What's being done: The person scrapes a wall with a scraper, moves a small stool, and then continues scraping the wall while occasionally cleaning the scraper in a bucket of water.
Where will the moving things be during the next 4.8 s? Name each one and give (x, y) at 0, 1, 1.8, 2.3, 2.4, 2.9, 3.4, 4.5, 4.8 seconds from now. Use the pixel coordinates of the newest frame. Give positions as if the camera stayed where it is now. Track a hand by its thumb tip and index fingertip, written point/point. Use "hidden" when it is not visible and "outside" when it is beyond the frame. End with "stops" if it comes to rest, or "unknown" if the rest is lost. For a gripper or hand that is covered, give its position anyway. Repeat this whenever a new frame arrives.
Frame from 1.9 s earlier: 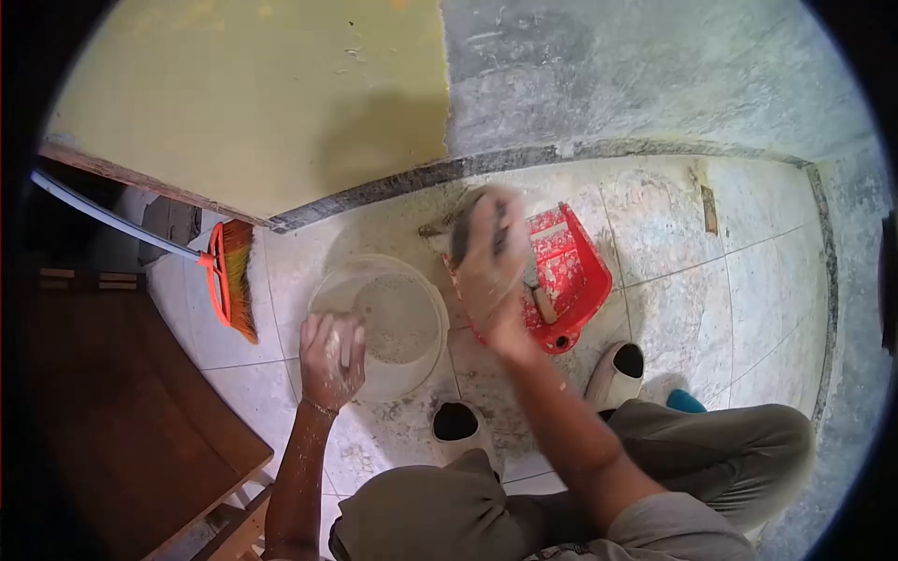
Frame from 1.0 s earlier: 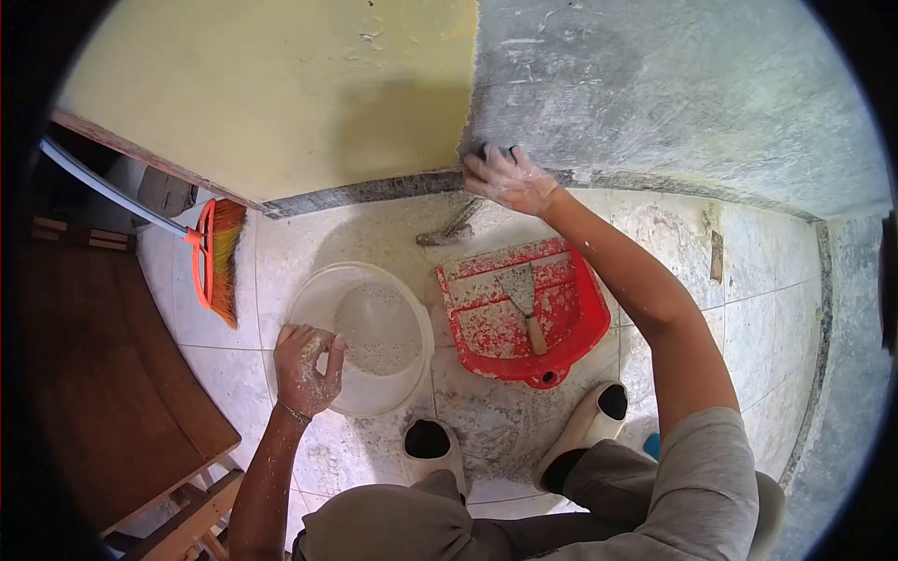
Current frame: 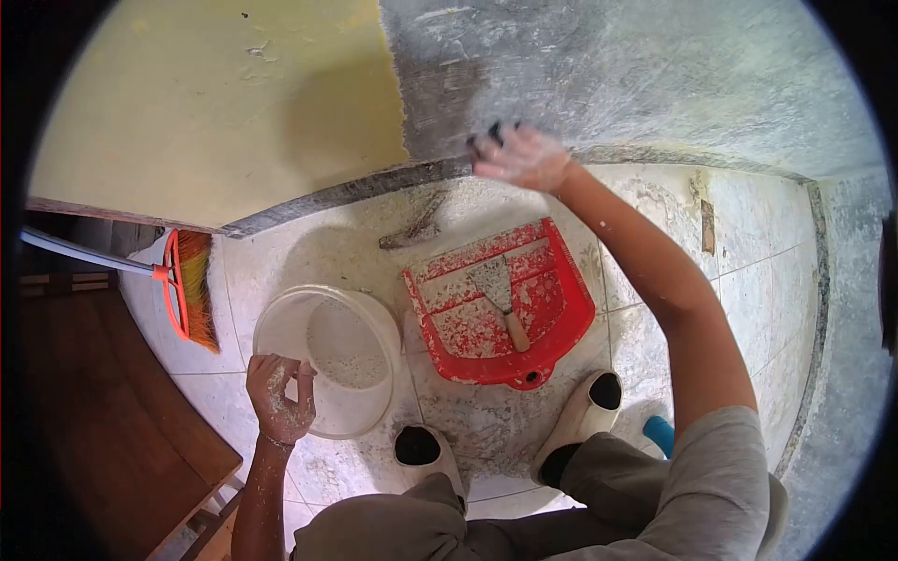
dark wet sponge: (495, 140) (459, 132) (478, 39) (613, 177) (656, 229) (751, 414) (677, 500) hidden hidden
small white stool with blue legs and yellow ears: (661, 435) (661, 435) (661, 435) (661, 435) (661, 435) (661, 435) (644, 510) (504, 552) (498, 550)
left hand: (300, 362)/(304, 379) (303, 363)/(308, 381) (305, 365)/(309, 384) (313, 371)/(309, 380) (316, 373)/(310, 381) (334, 377)/(325, 379) (383, 380)/(371, 377) (397, 389)/(383, 395) (420, 368)/(409, 377)
right hand: (490, 148)/(477, 156) (464, 161)/(445, 165) (463, 58)/(441, 45) (620, 221)/(601, 204) (682, 218)/(680, 202) (740, 428)/(754, 424) (672, 500)/(675, 492) (668, 532)/(660, 530) (675, 545)/(667, 542)

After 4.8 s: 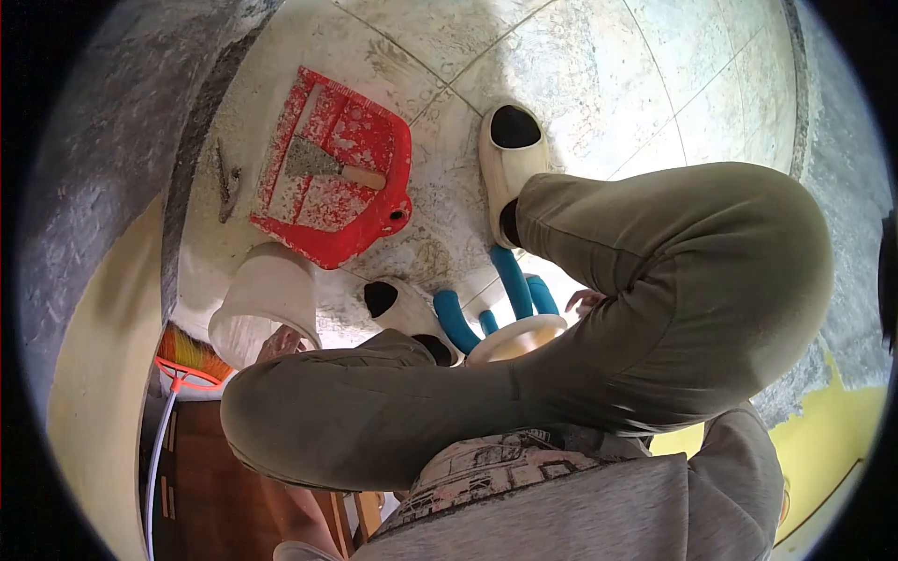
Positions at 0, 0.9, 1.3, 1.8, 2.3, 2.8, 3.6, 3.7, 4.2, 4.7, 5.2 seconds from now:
dark wet sponge: hidden (828, 146) (149, 396) (297, 255) (312, 236) stops
small white stool with blue legs and yellow ears: (516, 337) (474, 402) stops
reddish-brown sandpaper piece: (223, 171) (223, 171) (223, 171) (223, 171) (218, 184) (212, 201) (191, 416) (191, 418) (216, 414) (191, 438) (172, 420)
left hand: (279, 332)/(284, 335) (182, 470)/(182, 461) (236, 479)/(227, 471) (187, 418)/(182, 404) (177, 433)/(168, 412) (186, 417)/(179, 392) (167, 469)/(171, 431) (166, 470)/(167, 435) (201, 461)/(194, 460) (207, 477)/(195, 475) (185, 459)/(191, 446)

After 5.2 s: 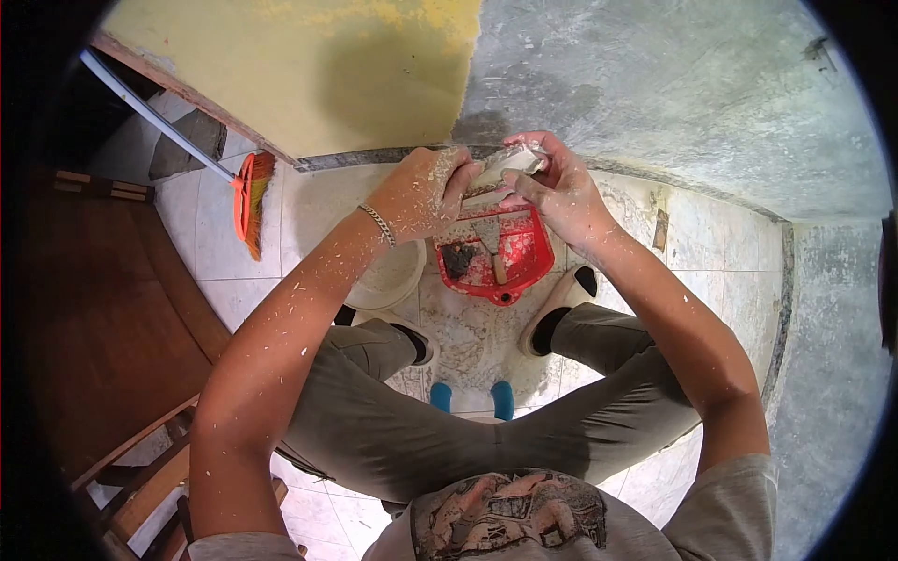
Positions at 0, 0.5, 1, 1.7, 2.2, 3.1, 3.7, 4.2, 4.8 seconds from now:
reddish-brown sandpaper piece: (502, 168) (516, 158) (512, 157) (528, 158) (524, 207) (504, 218) (505, 218) (500, 163) (494, 118)
left hand: (478, 170)/(460, 176) (492, 166)/(482, 166) (493, 159)/(495, 151) (514, 154)/(524, 154) (505, 200)/(514, 198) (499, 220)/(481, 222) (502, 215)/(486, 197) (474, 125)/(494, 143) (469, 99)/(468, 102)
right hand: (510, 174)/(507, 143) (527, 167)/(527, 129) (529, 196)/(514, 178) (542, 143)/(533, 135) (544, 225)/(530, 192) (526, 226)/(534, 212) (518, 226)/(509, 226) (535, 155)/(522, 158) (537, 128)/(520, 123)

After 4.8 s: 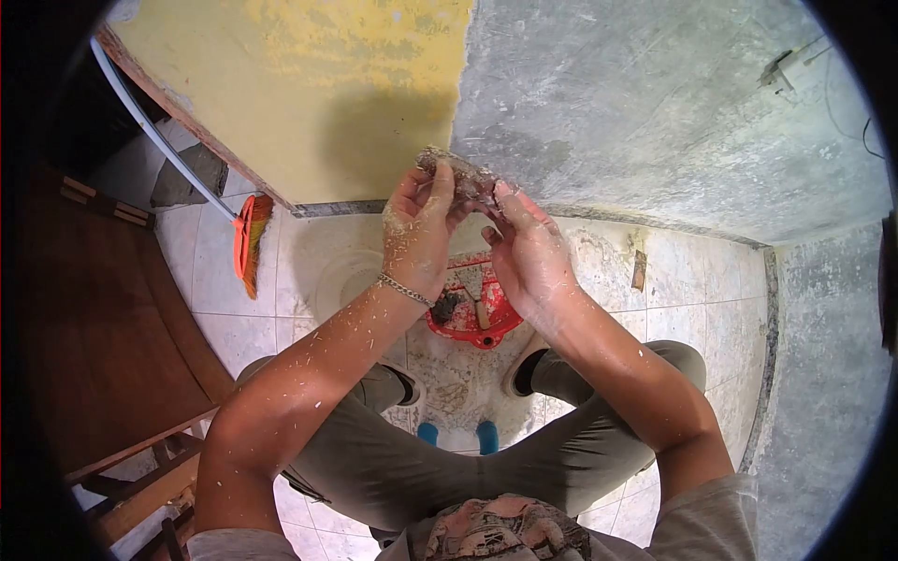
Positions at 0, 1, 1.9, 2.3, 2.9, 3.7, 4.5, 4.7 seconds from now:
reddish-brown sandpaper piece: (469, 180) (481, 183) (395, 280) hidden hidden (474, 221) (485, 248) (483, 248)
left hand: (446, 165)/(446, 167) (503, 201)/(509, 210) (382, 170)/(361, 176) (378, 200)/(365, 202) (379, 198)/(357, 203) (452, 215)/(462, 187) (467, 234)/(452, 227) (460, 232)/(446, 225)
right hand: (504, 188)/(490, 184) (529, 191)/(508, 188) (406, 319)/(401, 297) (349, 320)/(360, 292) (366, 323)/(364, 296) (516, 185)/(473, 209) (540, 219)/(497, 242) (525, 228)/(511, 245)

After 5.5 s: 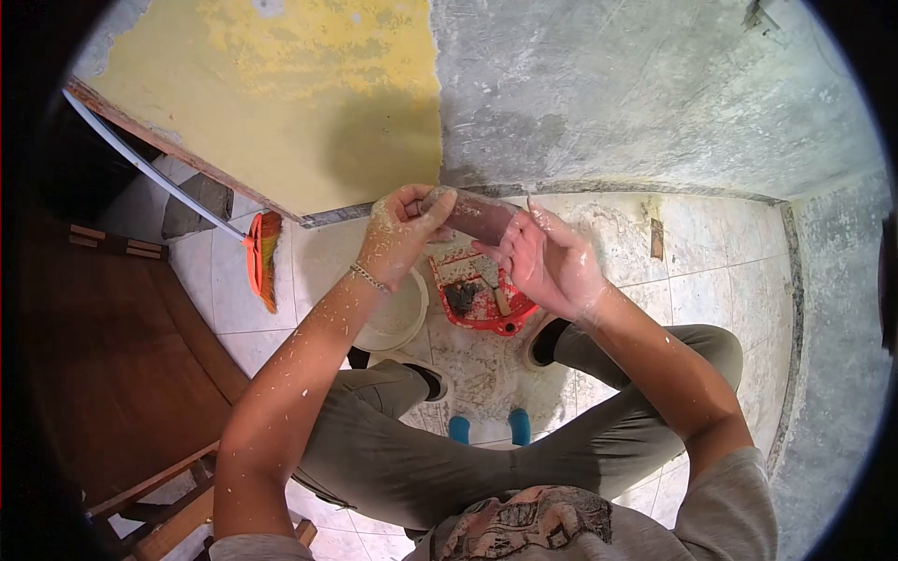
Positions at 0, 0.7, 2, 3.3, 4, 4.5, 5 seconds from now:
reddish-brown sandpaper piece: (474, 216) (479, 228) (473, 239) (481, 179) (490, 179) (470, 182) (486, 173)
left hand: (444, 193)/(441, 195) (458, 223)/(450, 204) (449, 258)/(440, 207) (429, 257)/(428, 242) (428, 239)/(428, 216) (435, 224)/(432, 198) (414, 217)/(404, 192)
right hand: (542, 198)/(497, 208) (522, 208)/(480, 211) (489, 250)/(475, 241) (492, 171)/(482, 182) (474, 176)/(501, 183) (457, 182)/(490, 178) (462, 174)/(497, 172)

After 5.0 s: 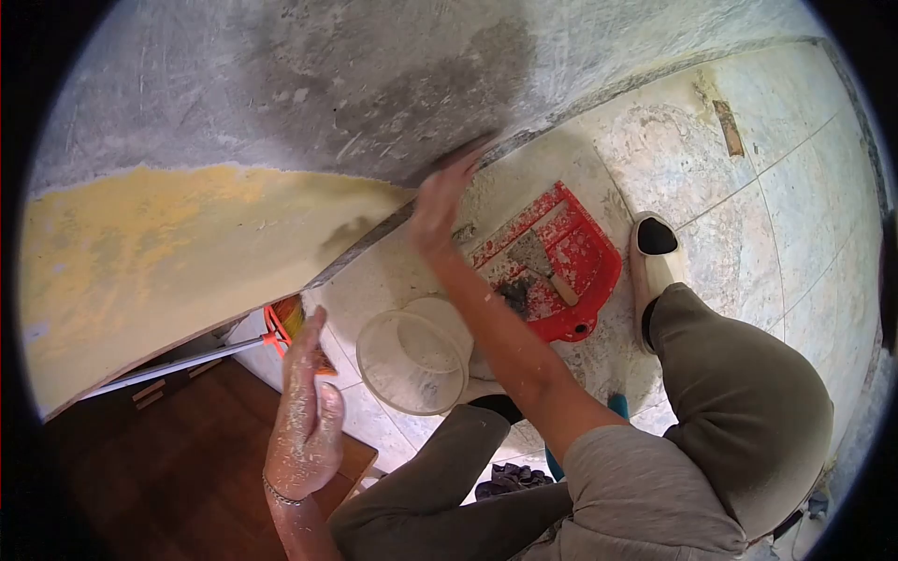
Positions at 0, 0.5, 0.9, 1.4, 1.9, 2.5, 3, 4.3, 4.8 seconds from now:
reddish-brown sandpaper piece: (460, 154) (476, 139) (426, 167) (418, 154) (392, 168) (341, 149) (397, 148) (462, 149) (479, 126)
left hand: (338, 382)/(321, 319) (318, 368)/(294, 304) (337, 374)/(295, 296) (344, 347)/(301, 284) (306, 339)/(287, 295) (298, 319)/(285, 283) (303, 309)/(293, 288) (289, 324)/(291, 299) (305, 328)/(307, 297)
right hand: (425, 175)/(476, 143) (429, 151)/(481, 139) (409, 172)/(468, 157) (399, 154)/(431, 150) (419, 146)/(405, 157) (402, 115)/(392, 133) (444, 116)/(432, 140) (490, 112)/(455, 133) (497, 102)/(491, 103)

